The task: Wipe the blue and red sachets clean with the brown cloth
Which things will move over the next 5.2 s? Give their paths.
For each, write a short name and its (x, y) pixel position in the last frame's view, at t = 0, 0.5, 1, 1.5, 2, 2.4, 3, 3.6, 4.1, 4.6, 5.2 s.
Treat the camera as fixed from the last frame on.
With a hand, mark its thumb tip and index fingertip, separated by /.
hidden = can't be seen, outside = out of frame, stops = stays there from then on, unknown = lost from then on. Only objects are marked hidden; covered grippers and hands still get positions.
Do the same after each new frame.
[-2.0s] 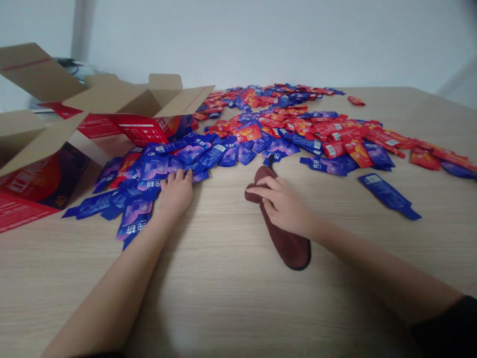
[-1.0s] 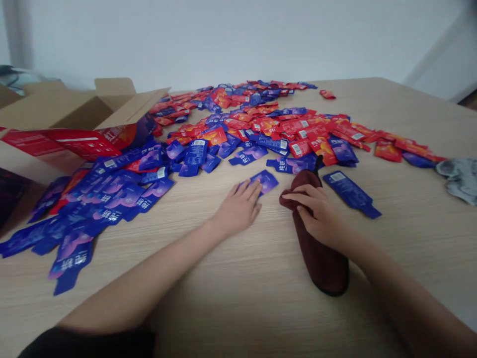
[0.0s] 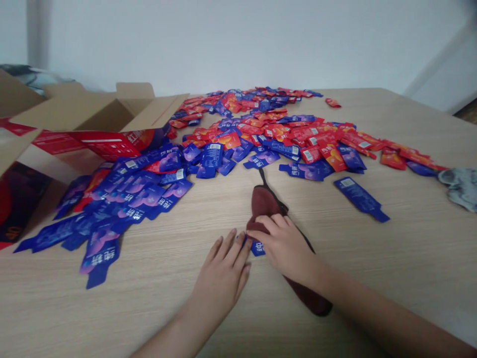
brown cloth: (287, 251) (310, 255) (328, 255) (311, 259) (297, 265) (332, 257) (334, 265) (320, 266) (288, 269) (322, 263) (327, 265)
blue sachet: (259, 245) (267, 238) (271, 237) (267, 238) (260, 239) (272, 236) (272, 236) (271, 237) (256, 246) (271, 235) (278, 233)
left hand: (248, 263)/(252, 240) (253, 270)/(255, 241) (250, 270)/(255, 243) (253, 270)/(255, 244) (254, 269)/(255, 243) (253, 270)/(256, 244) (253, 269)/(256, 243) (253, 269)/(256, 243) (253, 273)/(255, 244) (267, 286)/(256, 243) (253, 234)/(257, 237)
right hand: (263, 239)/(247, 232) (294, 228)/(274, 214) (308, 229)/(292, 214) (289, 244)/(273, 228) (277, 248)/(260, 241) (306, 229)/(292, 227) (310, 241)/(300, 248) (296, 241)/(278, 228) (264, 262)/(250, 239) (300, 239)/(283, 225) (309, 237)/(293, 226)

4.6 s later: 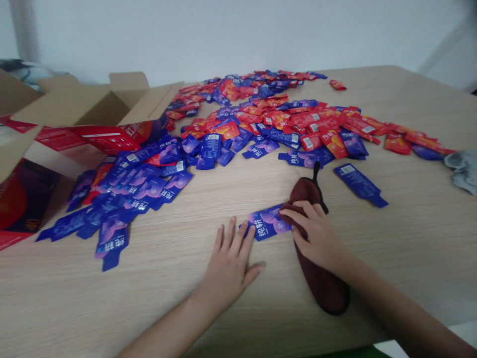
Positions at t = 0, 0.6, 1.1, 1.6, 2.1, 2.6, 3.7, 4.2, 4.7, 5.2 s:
brown cloth: (317, 247) (322, 248) (325, 245) (328, 247) (280, 257) (316, 252) (312, 259) (295, 270) (315, 266) (314, 259)
blue sachet: (269, 222) (274, 219) (279, 228) (270, 237) (254, 247) (267, 236) (266, 235) (258, 238) (268, 235) (264, 237)
left hand: (265, 268)/(255, 230) (252, 222)/(256, 225) (266, 223)/(265, 220) (255, 261)/(262, 243) (248, 267)/(254, 245) (250, 270)/(255, 243) (243, 267)/(253, 245) (243, 267)/(254, 244) (256, 219)/(254, 222) (247, 234)/(250, 236)
right hand: (297, 225)/(281, 212) (306, 223)/(290, 213) (311, 218)/(300, 207) (316, 220)/(308, 211) (254, 243)/(244, 230) (295, 223)/(277, 212) (292, 235)/(280, 235) (274, 249)/(259, 249) (291, 238)/(277, 237) (293, 231)/(279, 231)

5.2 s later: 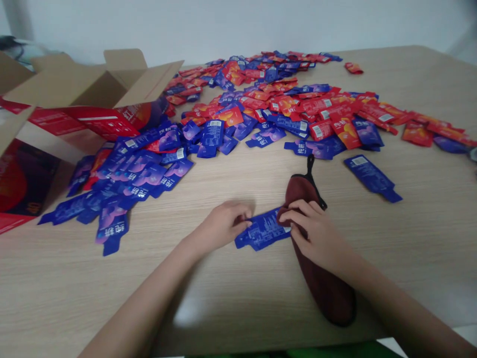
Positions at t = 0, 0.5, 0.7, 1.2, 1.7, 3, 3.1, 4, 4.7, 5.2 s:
brown cloth: (317, 253) (315, 225) (334, 232) (297, 245) (295, 251) (309, 239) (303, 237) (296, 248) (314, 241) (256, 270)
left hand: (248, 225)/(251, 227) (261, 236)/(265, 220) (254, 240)/(250, 230) (253, 242)/(254, 222) stops
right hand: (296, 224)/(281, 223) (298, 200)/(283, 199) (314, 205)/(300, 203) (273, 229)/(259, 217) (279, 230)/(261, 220) (293, 221)/(276, 206) (287, 219)/(270, 204) (278, 235)/(263, 221) (295, 223)/(280, 211) (263, 304)/(251, 310)

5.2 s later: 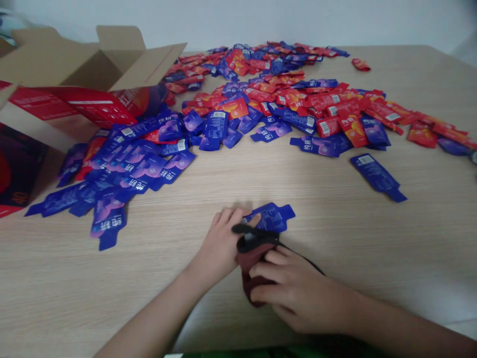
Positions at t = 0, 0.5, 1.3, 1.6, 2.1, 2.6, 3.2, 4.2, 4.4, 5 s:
brown cloth: (261, 266) (287, 236) (315, 234) (333, 227) (356, 229) (359, 228) (312, 239) (329, 233) (318, 230) (339, 240)
blue sachet: (267, 219) (255, 231) (226, 186) (181, 155) (176, 157) stops
blue sachet: (316, 145) (316, 145) (316, 145) (316, 145) (327, 144) (287, 185) (269, 208) (271, 215) (273, 214) (275, 214)
left hand: (256, 242)/(261, 219) (257, 242)/(260, 221) (222, 204)/(219, 188) (181, 166)/(174, 156) (303, 154)/(314, 140) (283, 214)/(288, 191) (251, 229)/(259, 207) (252, 234)/(254, 213) (254, 235)/(256, 212) (254, 235)/(258, 213)
right hand: (269, 301)/(256, 307) (270, 226)/(256, 210) (303, 208)/(284, 197) (323, 202)/(309, 188) (344, 201)/(334, 187) (344, 204)/(333, 190) (297, 218)/(281, 207) (310, 210)/(291, 204) (293, 204)/(279, 197) (310, 212)/(298, 213)

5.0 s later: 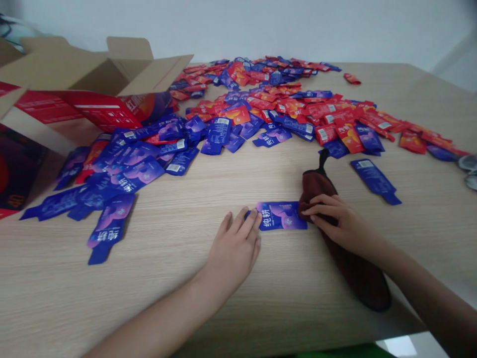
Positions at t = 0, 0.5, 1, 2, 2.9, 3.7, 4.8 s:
brown cloth: (343, 241) (307, 240) (343, 236) (269, 214) (310, 225) (326, 229) (340, 239)
blue sachet: (279, 216) (269, 216) (279, 212) hidden (272, 210) (277, 209) (279, 209)
left hand: (258, 238)/(262, 216) (258, 239)/(261, 218) (258, 237)/(261, 215) (249, 236)/(255, 221) (259, 237)/(261, 214) (258, 235)/(263, 214) (265, 225)/(262, 211)
right hand: (312, 214)/(301, 215) (281, 226)/(269, 229) (315, 208)/(304, 210) (264, 217)/(250, 206) (295, 209)/(280, 202) (307, 199)/(294, 195) (322, 206)/(310, 200)

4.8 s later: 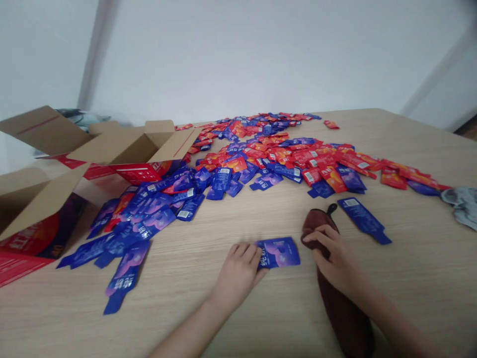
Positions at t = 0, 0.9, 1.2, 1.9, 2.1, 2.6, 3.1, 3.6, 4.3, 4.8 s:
brown cloth: (337, 284) (334, 282) (283, 280) (290, 282) (304, 279) (294, 284) (330, 285) (329, 294) (335, 303) (307, 294)
blue sachet: (276, 253) (274, 255) (277, 253) (265, 264) (270, 256) (262, 259) (277, 255) stops
left hand: (266, 269)/(263, 254) (250, 265)/(255, 253) (251, 283)/(257, 268) (253, 287)/(260, 264) stops
right hand: (317, 248)/(305, 242) (318, 242)/(304, 237) (262, 258)/(250, 249) (269, 252)/(259, 247) (278, 253)/(270, 250) (266, 259)/(262, 263) (296, 247)/(292, 248) (294, 257)/(293, 263) (299, 263)/(295, 263) (283, 258)/(281, 240)

